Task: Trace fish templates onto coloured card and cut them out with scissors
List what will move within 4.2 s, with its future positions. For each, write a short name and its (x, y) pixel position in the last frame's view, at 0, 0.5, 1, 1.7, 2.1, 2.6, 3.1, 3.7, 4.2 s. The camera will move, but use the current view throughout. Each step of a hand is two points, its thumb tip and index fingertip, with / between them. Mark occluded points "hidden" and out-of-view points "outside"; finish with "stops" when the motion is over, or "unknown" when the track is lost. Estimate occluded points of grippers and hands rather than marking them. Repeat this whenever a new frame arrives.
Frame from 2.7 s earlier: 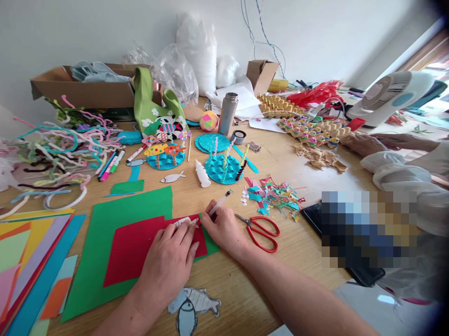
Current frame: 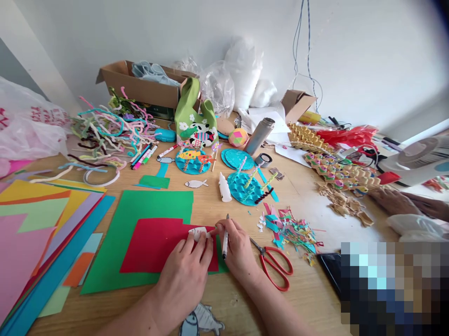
white pen with black tip: (225, 239) (218, 204) (207, 213) (204, 214) (202, 217) (207, 215) (248, 231) (225, 269) (209, 257)
left hand: (204, 260)/(211, 237) (206, 263)/(209, 243) (209, 266)/(211, 245) (209, 266)/(210, 244) (209, 267)/(211, 245) (208, 265)/(210, 245) (198, 256)/(207, 247) (193, 239)/(202, 243) (192, 241)/(202, 244)
right hand: (220, 227)/(215, 233) (202, 201)/(200, 213) (193, 212)/(196, 225) (192, 214)/(196, 225) (190, 217)/(193, 228) (193, 214)/(197, 227) (235, 221)/(235, 232) (210, 267)/(208, 270) (201, 254)/(194, 253)

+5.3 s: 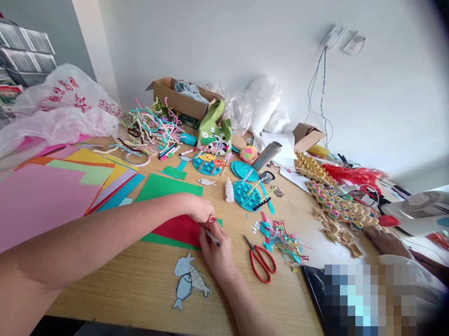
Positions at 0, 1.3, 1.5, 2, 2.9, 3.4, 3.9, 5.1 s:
white pen with black tip: (209, 234) (223, 234) (223, 234) (225, 234) (230, 229) stops
right hand: (205, 230)/(200, 229) (216, 231)/(214, 235) (215, 232)/(214, 234) (212, 231)/(212, 232) (217, 227)/(217, 232) (219, 225)/(219, 229) stops

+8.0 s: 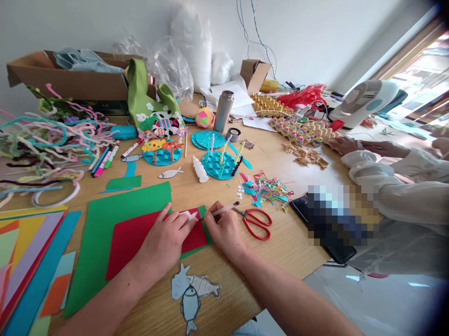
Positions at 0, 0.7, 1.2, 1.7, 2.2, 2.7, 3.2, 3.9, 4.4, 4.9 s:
white pen with black tip: (220, 211) (222, 211) (220, 210) (219, 210) (220, 211) (220, 211) (216, 222) (209, 224) (209, 223) (206, 223)
left hand: (180, 228)/(198, 219) (180, 228)/(198, 220) (180, 229)/(198, 220) (180, 228)/(198, 220) (179, 228)/(198, 219) (179, 228)/(198, 220) (179, 231)/(198, 220) (148, 225)/(171, 212) (159, 240)/(173, 237) (156, 238)/(170, 238)
right hand: (208, 214)/(209, 220) (210, 213)/(211, 219) (206, 209)/(208, 216) (205, 212)/(207, 218) (208, 213)/(209, 219) (208, 214)/(210, 220) (205, 209)/(198, 211) (200, 214)/(197, 219) (199, 214)/(196, 217) (193, 227)/(190, 214)

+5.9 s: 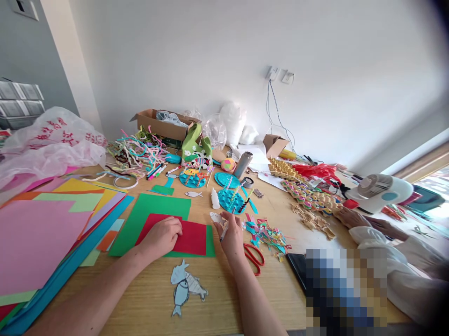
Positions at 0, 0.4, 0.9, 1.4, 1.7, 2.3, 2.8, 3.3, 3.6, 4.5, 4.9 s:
white pen with black tip: (226, 227) (225, 228) (237, 226) (232, 229) (227, 230) (225, 231) (212, 233) (208, 232) (211, 233) (210, 235) (167, 243)
red card sheet: (172, 235) (172, 235) (172, 235) (172, 235) (172, 235) (172, 235) (172, 235) (172, 235) (175, 235) (163, 202) (158, 198)
left hand: (172, 233)/(182, 238) (171, 233)/(181, 239) (171, 233)/(182, 239) (170, 226)/(182, 226) (169, 224)/(181, 221) (176, 225)/(181, 216) (171, 227)/(178, 212) (170, 228)/(178, 212) (174, 223)/(178, 206) (172, 210)/(168, 205) (167, 206)/(161, 200)
right hand: (217, 223)/(220, 215) (222, 225)/(221, 215) (234, 218)/(233, 211) (228, 220)/(227, 214) (225, 221)/(223, 216) (224, 223)/(219, 218) (202, 236)/(204, 222) (201, 236)/(200, 223) (204, 230)/(205, 219) (202, 232)/(201, 222) (206, 240)/(196, 221)

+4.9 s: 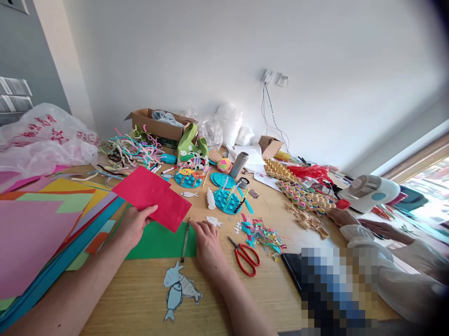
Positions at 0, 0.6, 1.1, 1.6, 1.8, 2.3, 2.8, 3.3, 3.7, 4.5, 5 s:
red card sheet: (152, 198) (159, 202) (152, 197) (157, 200) (161, 203) (163, 205) (163, 205) (164, 206) (164, 207) (168, 209) (168, 210)
red-handled scissors: (243, 256) (238, 258) (195, 228) (193, 243) (193, 244) (193, 244) stops
left hand: (161, 207)/(156, 200) (164, 210)/(163, 205) (158, 204)/(157, 201) (163, 207)/(161, 205) (166, 209)/(164, 208) (167, 210)/(166, 208) (167, 210)/(167, 209) (168, 211)/(167, 210) (169, 212)/(168, 213) (172, 214)/(172, 212) (171, 214)/(172, 212)
right hand: (202, 241)/(191, 222) (255, 269)/(239, 257) (198, 226)/(202, 229) (188, 248)/(201, 252) (188, 250)/(201, 253) (188, 248)/(201, 253) (186, 250)/(203, 253) stops

